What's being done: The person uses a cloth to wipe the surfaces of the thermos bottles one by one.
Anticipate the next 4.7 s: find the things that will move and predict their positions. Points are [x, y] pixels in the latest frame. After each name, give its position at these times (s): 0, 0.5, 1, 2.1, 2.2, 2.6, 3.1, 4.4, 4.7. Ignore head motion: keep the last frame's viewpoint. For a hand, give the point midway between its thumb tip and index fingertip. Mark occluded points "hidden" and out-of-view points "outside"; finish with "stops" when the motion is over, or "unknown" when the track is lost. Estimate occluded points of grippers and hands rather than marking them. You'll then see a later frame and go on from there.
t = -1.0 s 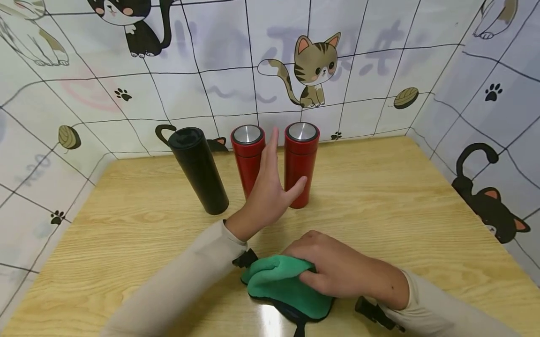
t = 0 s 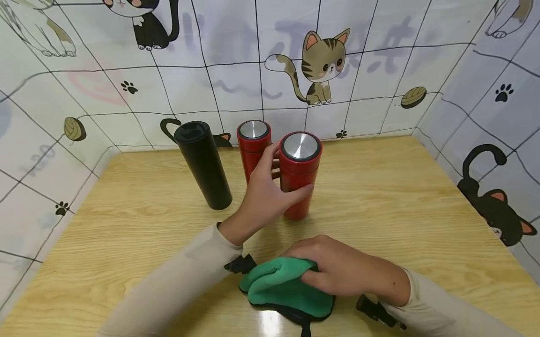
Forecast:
red thermos with silver lid: [299, 178] [249, 204] [261, 217] [263, 217] [263, 217] [262, 218] [263, 218] [266, 215] [266, 215]
green cloth with black trim: [285, 287] [318, 253] [317, 207] [308, 210] [309, 213] [308, 213] [306, 222] stops
left hand: [303, 163] [254, 183] [265, 199] [272, 203] [273, 203] [272, 204] [273, 204] [272, 200] [271, 199]
right hand: [289, 273] [316, 227] [327, 187] [308, 209] [306, 213] [308, 212] [303, 213] [312, 214] [309, 214]

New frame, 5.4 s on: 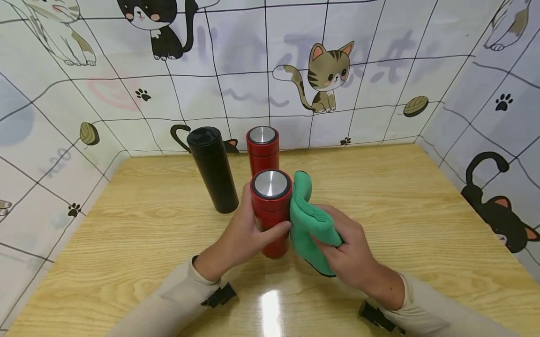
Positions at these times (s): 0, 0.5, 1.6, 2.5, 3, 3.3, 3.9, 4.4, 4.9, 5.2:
red thermos with silver lid: [273, 215] [276, 215] [273, 218] [279, 222] [275, 228] [265, 230] [266, 237] [274, 230] [252, 230] [250, 230]
green cloth with black trim: [312, 226] [316, 225] [314, 229] [317, 228] [315, 231] [327, 210] [310, 213] [321, 230] [304, 245] [302, 253]
left hand: [282, 199] [279, 200] [282, 204] [286, 206] [289, 209] [293, 219] [290, 224] [291, 219] [266, 214] [263, 216]
right hand: [311, 220] [315, 216] [314, 217] [316, 209] [317, 212] [328, 207] [318, 218] [320, 220] [300, 223] [301, 223]

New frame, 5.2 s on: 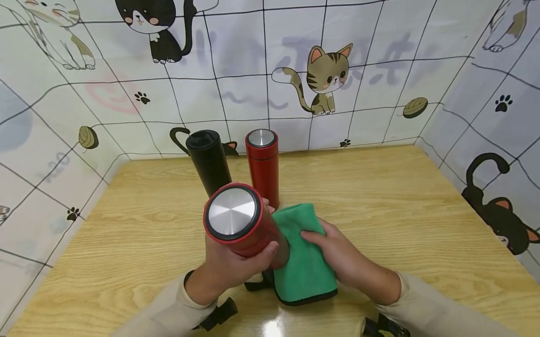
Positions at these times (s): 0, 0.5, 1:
red thermos with silver lid: [249, 233] [240, 228] [155, 181]
green cloth with black trim: [302, 256] [302, 267] [304, 267]
left hand: [262, 218] [249, 211] [153, 160]
right hand: [300, 226] [295, 234] [313, 240]

